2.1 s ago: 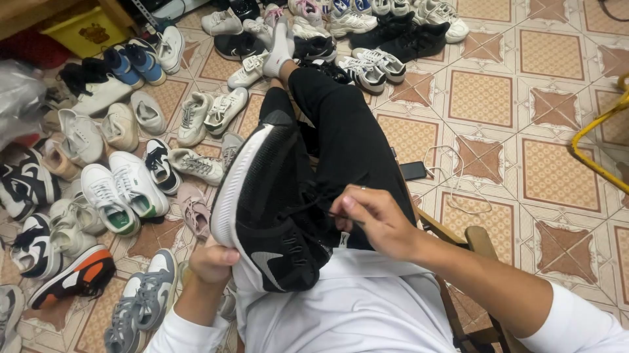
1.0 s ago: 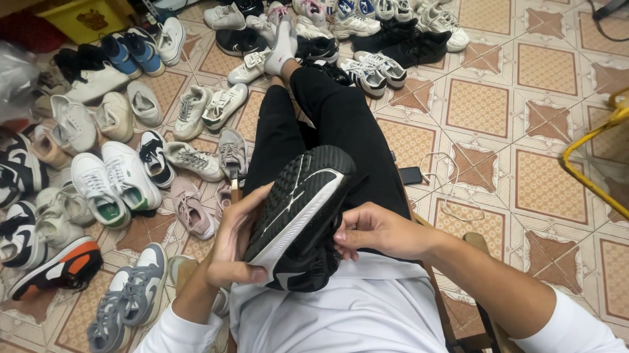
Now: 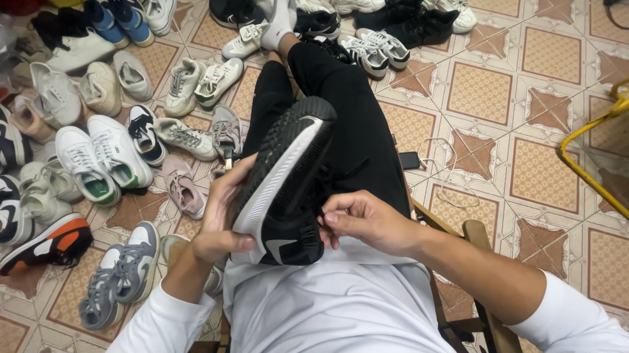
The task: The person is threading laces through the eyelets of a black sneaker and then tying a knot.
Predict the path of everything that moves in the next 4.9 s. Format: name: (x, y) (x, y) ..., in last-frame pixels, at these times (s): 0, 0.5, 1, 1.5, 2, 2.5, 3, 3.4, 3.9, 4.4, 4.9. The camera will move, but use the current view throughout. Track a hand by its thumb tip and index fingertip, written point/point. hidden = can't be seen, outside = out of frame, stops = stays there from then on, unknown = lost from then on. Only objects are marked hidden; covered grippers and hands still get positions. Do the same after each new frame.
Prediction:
black sneaker with white sole: (285, 186) (291, 186) (283, 186) (264, 180) (270, 191) (277, 187) (271, 185) (279, 189) (292, 196) (141, 90) outside
black shoelace: (322, 214) (324, 217) (329, 211) (329, 216) (327, 226) (326, 225) (325, 226) (326, 230) (327, 220) (299, 215) (254, 114)
left hand: (250, 245)/(270, 150) (255, 244)/(274, 153) (245, 239)/(265, 154) (237, 244)/(246, 174) (224, 251)/(240, 171) (233, 245)/(261, 162) (237, 242)/(239, 173) (232, 246)/(263, 160) (266, 246)/(284, 158) (170, 180)/(224, 97) outside
right hand: (326, 217)/(320, 227) (326, 223)/(321, 234) (328, 232)/(327, 238) (324, 243)/(322, 246) (341, 214)/(319, 229) (326, 223)/(322, 237) (325, 227)/(325, 243) (327, 226)/(317, 245) (325, 225)/(324, 246) (340, 244)/(348, 262) (413, 222)/(426, 234)

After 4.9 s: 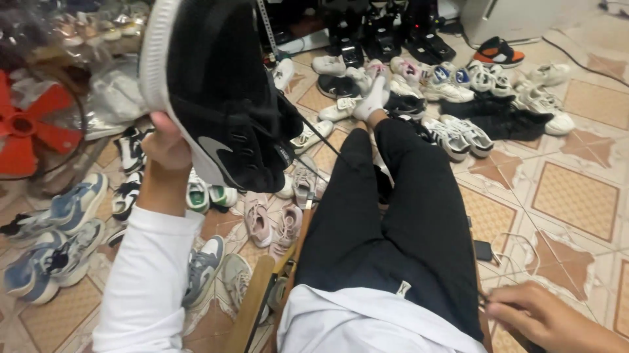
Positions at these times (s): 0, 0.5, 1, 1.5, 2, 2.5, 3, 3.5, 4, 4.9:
black sneaker with white sole: (218, 93) (234, 104) (318, 160) (403, 212) (473, 183) (464, 163) (424, 167) (432, 173) (437, 172) (441, 175)
black shoelace: (344, 172) (374, 185) (356, 203) (395, 221) (401, 190) (428, 169) (400, 168) (398, 171) (400, 170) (395, 218)
left hand: (166, 137)/(207, 91) (177, 135)/(191, 96) (259, 187)/(282, 152) (331, 232)/(348, 207) (386, 190)/(360, 149) (418, 171)/(428, 162) (394, 167)/(390, 165) (391, 168)/(388, 169) (393, 168)/(398, 155) (392, 209)/(392, 216)
right hand: (483, 309)/(497, 327) (380, 76)/(376, 77) (529, 252)/(524, 232) (411, 221)/(414, 205) (424, 192)/(425, 194) (445, 171)/(449, 171) (417, 170)/(417, 169) (416, 173)/(415, 172) (417, 172)/(427, 167) (409, 212)/(411, 224)

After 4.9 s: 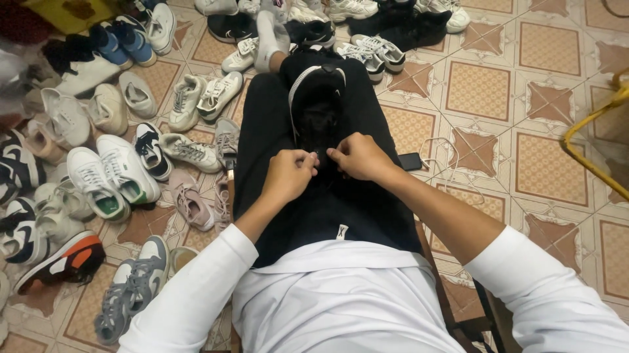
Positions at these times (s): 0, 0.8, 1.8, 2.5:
black shoelace: (322, 160) (327, 188) (332, 206) (322, 216)
left hand: (313, 155)/(315, 162) (332, 210)/(328, 211) (335, 232)/(333, 239) (330, 257)/(343, 257)
right hand: (330, 152)/(336, 164) (337, 206)/(336, 205) (337, 226)/(349, 232) (360, 212)/(349, 224)

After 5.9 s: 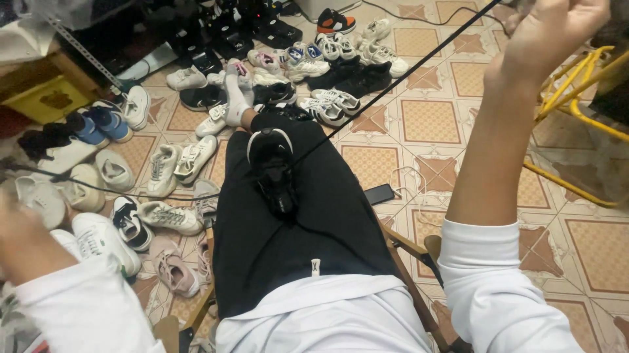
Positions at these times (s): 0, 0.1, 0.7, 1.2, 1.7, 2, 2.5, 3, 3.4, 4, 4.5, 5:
black sneaker with white sole: (273, 172) (273, 172) (269, 166) (258, 144) (242, 183) (260, 214) (266, 214) (260, 212) (261, 212) (257, 213) (260, 215) (265, 224)
black shoelace: (339, 129) (331, 135) (341, 120) (351, 103) (280, 158) (277, 181) (283, 193) (279, 201) (283, 199) (281, 201) (296, 201) (306, 220)
left hand: outside/(9, 164) (42, 165)/(34, 150) (263, 153)/(241, 130) (251, 125)/(238, 121) (214, 150)/(200, 155) (232, 183)/(210, 184) (244, 208)/(226, 200) (252, 211)/(225, 199) (255, 214)/(228, 201) (258, 217)/(229, 201) (265, 225)/(231, 206) (273, 242)/(236, 213)

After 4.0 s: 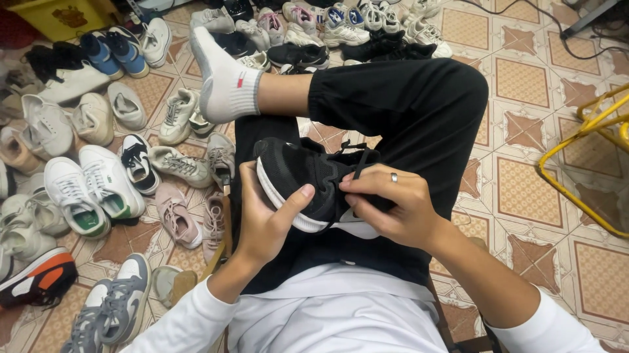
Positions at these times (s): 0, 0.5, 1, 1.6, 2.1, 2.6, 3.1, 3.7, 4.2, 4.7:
black sneaker with white sole: (313, 186) (319, 189) (327, 200) (325, 205) (320, 221) (322, 227) (327, 227) (325, 217) stops
black shoelace: (344, 178) (354, 181) (364, 203) (344, 205) (303, 197) (298, 200) (305, 202) (327, 184) (357, 175) (372, 162)
left hand: (314, 191)/(281, 167) (322, 201)/(285, 173) (331, 221)/(295, 183) (310, 185)/(271, 151) (293, 206)/(290, 196) (303, 219)/(295, 209) (306, 220)/(300, 213) (307, 216)/(306, 214) (310, 219)/(305, 214) (308, 223)/(303, 219)
right hand: (348, 194)/(341, 189) (355, 199)/(350, 167) (364, 218)/(354, 195) (355, 208)/(342, 199) (313, 208)/(292, 200) (313, 209)/(287, 195) (314, 207)/(299, 197) (354, 175)/(358, 170) (414, 134)/(422, 138) (491, 91)/(494, 99)

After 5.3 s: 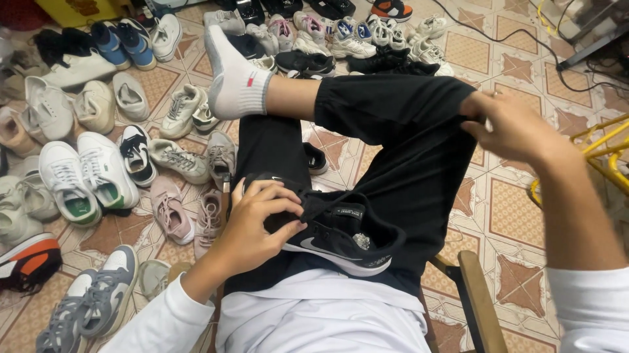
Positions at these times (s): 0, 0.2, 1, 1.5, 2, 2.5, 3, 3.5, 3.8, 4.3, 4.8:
black sneaker with white sole: (329, 226) (332, 225) (350, 235) (361, 235) (367, 235) (359, 234) (358, 230) (345, 225) (336, 228) stops
black shoelace: (364, 181) (342, 197) (317, 196) (320, 193) (326, 199) (340, 185) (342, 182) (297, 219) (293, 224) (300, 222) (330, 214)
left hand: (305, 226)/(301, 220) (305, 226)/(303, 221) (302, 229)/(302, 226) (303, 228)/(302, 225) (305, 230)/(303, 228) (307, 229)/(303, 226) (306, 227)/(304, 222) (294, 232)/(285, 218) (292, 234)/(283, 236) (299, 226)/(307, 241) (269, 215)/(297, 227)
right hand: (465, 127)/(464, 119) (381, 163)/(368, 154) (313, 183)/(330, 193) (328, 188)/(339, 196) (341, 197)/(347, 199) (373, 152)/(375, 154) (378, 147)/(378, 149) (413, 182)/(430, 196) (414, 219)/(407, 187) (303, 247)/(297, 226) (361, 228)/(314, 199)

